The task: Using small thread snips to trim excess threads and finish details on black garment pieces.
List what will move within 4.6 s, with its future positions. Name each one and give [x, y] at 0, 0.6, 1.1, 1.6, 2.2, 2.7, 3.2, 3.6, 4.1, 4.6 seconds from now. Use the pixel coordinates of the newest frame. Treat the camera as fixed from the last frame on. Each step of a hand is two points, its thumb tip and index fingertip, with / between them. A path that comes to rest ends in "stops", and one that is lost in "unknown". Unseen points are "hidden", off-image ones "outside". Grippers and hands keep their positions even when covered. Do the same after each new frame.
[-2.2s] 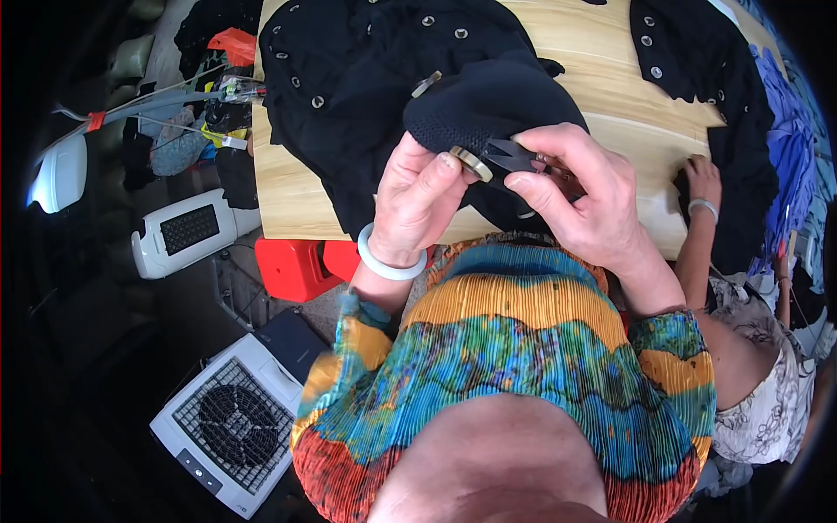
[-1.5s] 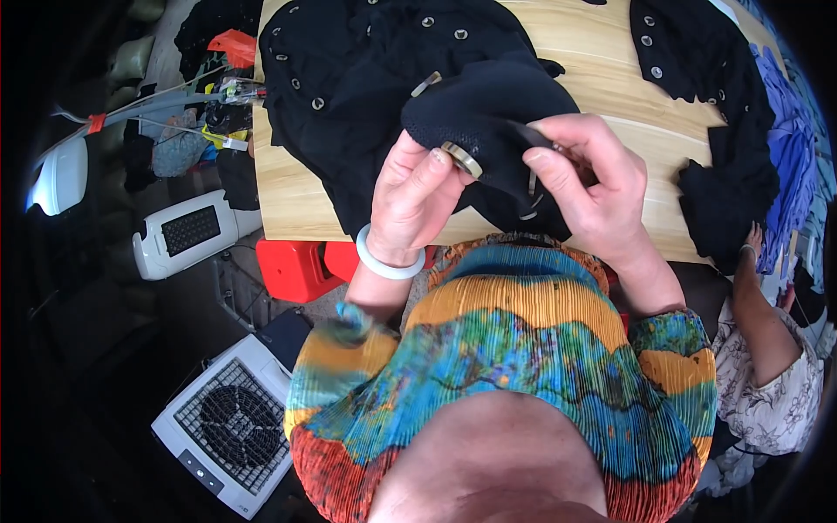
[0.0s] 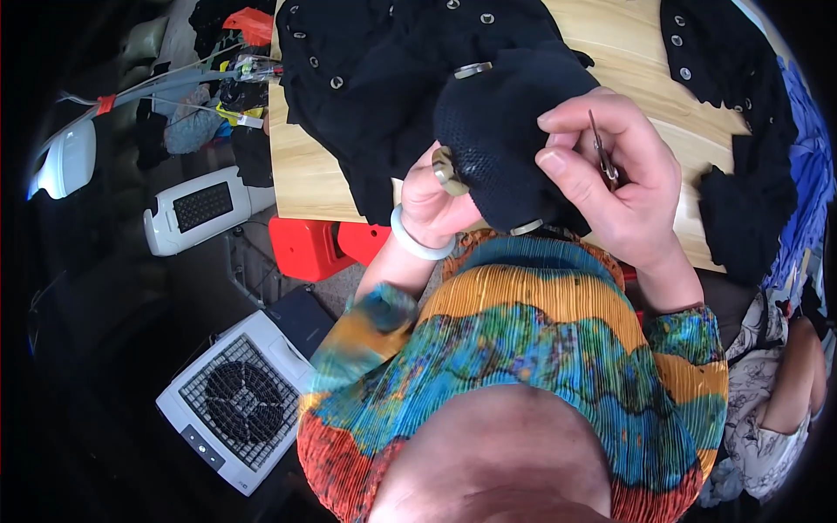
small black thread snips: [603, 154] [559, 131] [582, 88] [609, 103] [581, 178] [551, 203] [550, 195] [558, 193] [555, 198] [576, 182]
black knit cardigan with large buttons: [507, 131] [525, 126] [521, 125] [521, 139] [519, 124] [529, 121] [539, 120] [531, 120] [532, 123] [524, 126]
left hand: [423, 172]/[491, 106] [433, 79]/[470, 58] [486, 144]/[502, 109] [445, 156]/[495, 97] [450, 148]/[491, 99] [457, 163]/[504, 111] [463, 171]/[523, 121] [462, 185]/[500, 116] [473, 196]/[495, 133] [450, 186]/[484, 121]
right hand: [546, 157]/[554, 133] [523, 153]/[525, 126] [526, 108]/[532, 93] [561, 111]/[558, 93] [536, 198]/[555, 119] [527, 223]/[548, 176] [526, 213]/[551, 167] [541, 214]/[558, 173] [546, 215]/[555, 170] [553, 200]/[566, 162]

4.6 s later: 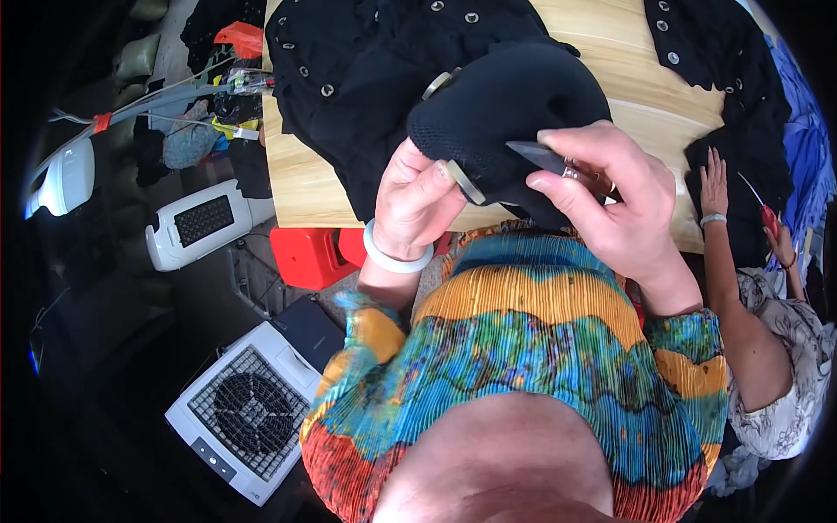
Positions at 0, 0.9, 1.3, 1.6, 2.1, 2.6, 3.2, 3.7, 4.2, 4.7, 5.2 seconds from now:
small black thread snips: [562, 166] [580, 156] [564, 153] [599, 125] [608, 103] [567, 139] [598, 111] [608, 180] [549, 188] [555, 183] [545, 175]
black knit cardigan with large buttons: [507, 115] [513, 117] [528, 107] [543, 113] [549, 108] [538, 116] [544, 128] [518, 116] [522, 115] [532, 108] [523, 110]
left hand: [437, 177]/[469, 113] [439, 149]/[478, 99] [481, 120]/[493, 110] [500, 114]/[513, 113] [496, 109]/[524, 98] [446, 76]/[476, 69] [488, 139]/[518, 110] [449, 177]/[485, 112] [465, 189]/[480, 110] [477, 189]/[497, 116] [456, 179]/[482, 100]
right hand: [540, 186]/[550, 146] [536, 178]/[558, 124] [535, 160]/[538, 127] [567, 125]/[566, 116] [580, 112]/[565, 113] [535, 149]/[539, 124] [552, 130]/[555, 123] [575, 195]/[591, 137] [541, 214]/[554, 174] [548, 194]/[556, 159] [541, 193]/[548, 149]

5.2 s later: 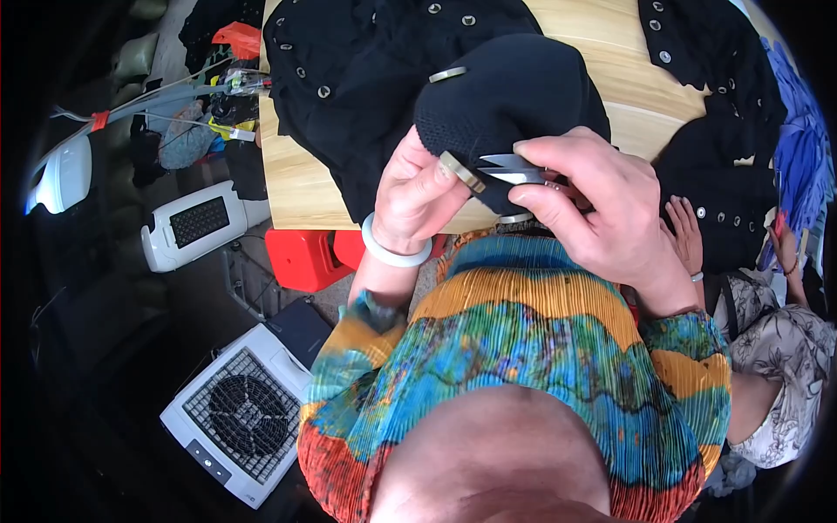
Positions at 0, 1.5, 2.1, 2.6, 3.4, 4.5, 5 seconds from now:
small black thread snips: [530, 171] [541, 162] [574, 176] [549, 180] [531, 170] [559, 170] [573, 128]
black knit cardigan with large buttons: [507, 107] [509, 109] [507, 110] [515, 108] [524, 105] [504, 106] [522, 119]
left hand: [441, 178]/[467, 99] [441, 185]/[472, 114] [451, 171]/[480, 107] [439, 175]/[459, 96] [446, 186]/[472, 114] [461, 131]/[481, 106] [479, 124]/[501, 109]
right hand: [526, 190]/[531, 146] [530, 186]/[533, 129] [568, 164]/[548, 143] [533, 209]/[548, 163] [521, 188]/[530, 155] [518, 160]/[525, 114] [537, 130]/[534, 115]

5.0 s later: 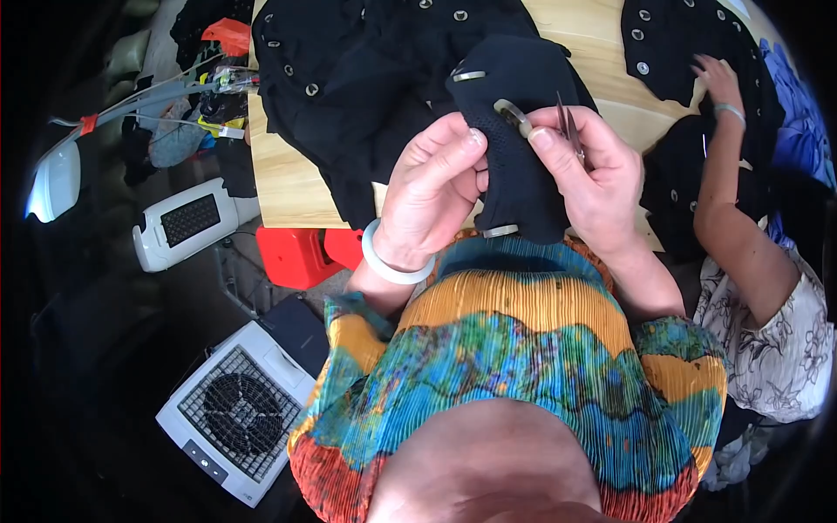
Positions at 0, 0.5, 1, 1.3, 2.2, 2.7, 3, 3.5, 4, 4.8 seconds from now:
small black thread snips: [570, 135] [569, 174] [576, 144] [567, 150] [555, 177] [612, 180] [565, 173] [567, 137] [571, 141] [562, 144]
black knit cardigan with large buttons: [517, 124] [490, 123] [510, 115] [505, 110] [517, 113] [513, 114] [516, 114] [505, 118] stops
left hand: [470, 129]/[494, 113] [407, 86]/[435, 72] [459, 123]/[492, 115] [463, 151]/[479, 132] [477, 159]/[501, 147] [475, 174]/[498, 135] [491, 187]/[502, 147] [518, 178]/[502, 150] [516, 163]/[505, 131] [478, 159]/[484, 119]
right hand: [532, 137]/[529, 120] [527, 187]/[526, 124] [535, 151]/[538, 120] [534, 156]/[535, 122] [546, 164]/[536, 146] [566, 169]/[557, 141] [547, 168]/[534, 143] [550, 142]/[549, 124] [548, 143]/[556, 130] [534, 153]/[540, 138]

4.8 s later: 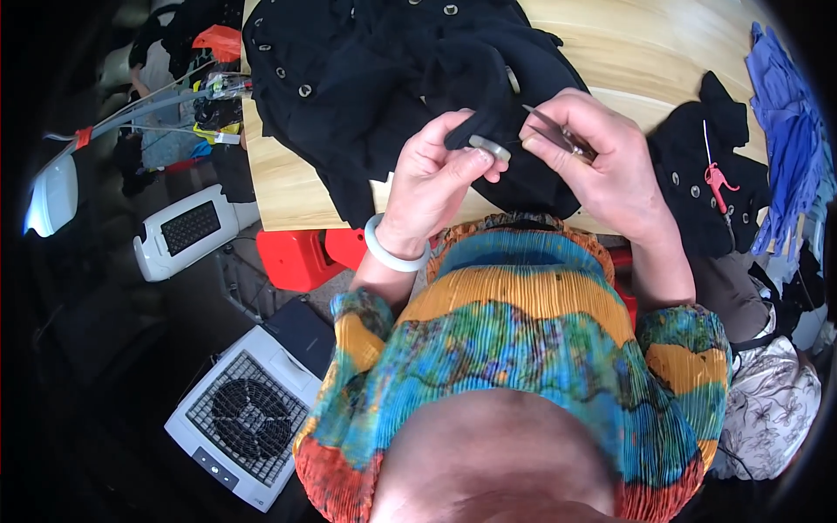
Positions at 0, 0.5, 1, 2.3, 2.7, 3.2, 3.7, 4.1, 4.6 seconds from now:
small black thread snips: [561, 133] [618, 132] [546, 190] [577, 142] [615, 158] [602, 132] [602, 90] [615, 118] [629, 159]
black knit cardigan with large buttons: [504, 105] [512, 120] [522, 112] [505, 130] [516, 119] [525, 117] [538, 149] [516, 126] [521, 125]
left hand: [477, 153]/[481, 112] [461, 195]/[480, 145] [456, 187]/[462, 137] [436, 200]/[466, 140] [452, 149]/[481, 117] [508, 147]/[533, 136] [604, 268]/[613, 254] [556, 210]/[559, 208] [521, 101]/[488, 48]
right hand: [533, 144]/[539, 128] [573, 153]/[596, 90] [536, 212]/[546, 173] [561, 156]/[569, 132] [564, 162]/[590, 113] [569, 136]/[559, 122] [573, 89]/[569, 80] [482, 98]/[475, 64] [606, 168]/[611, 145]

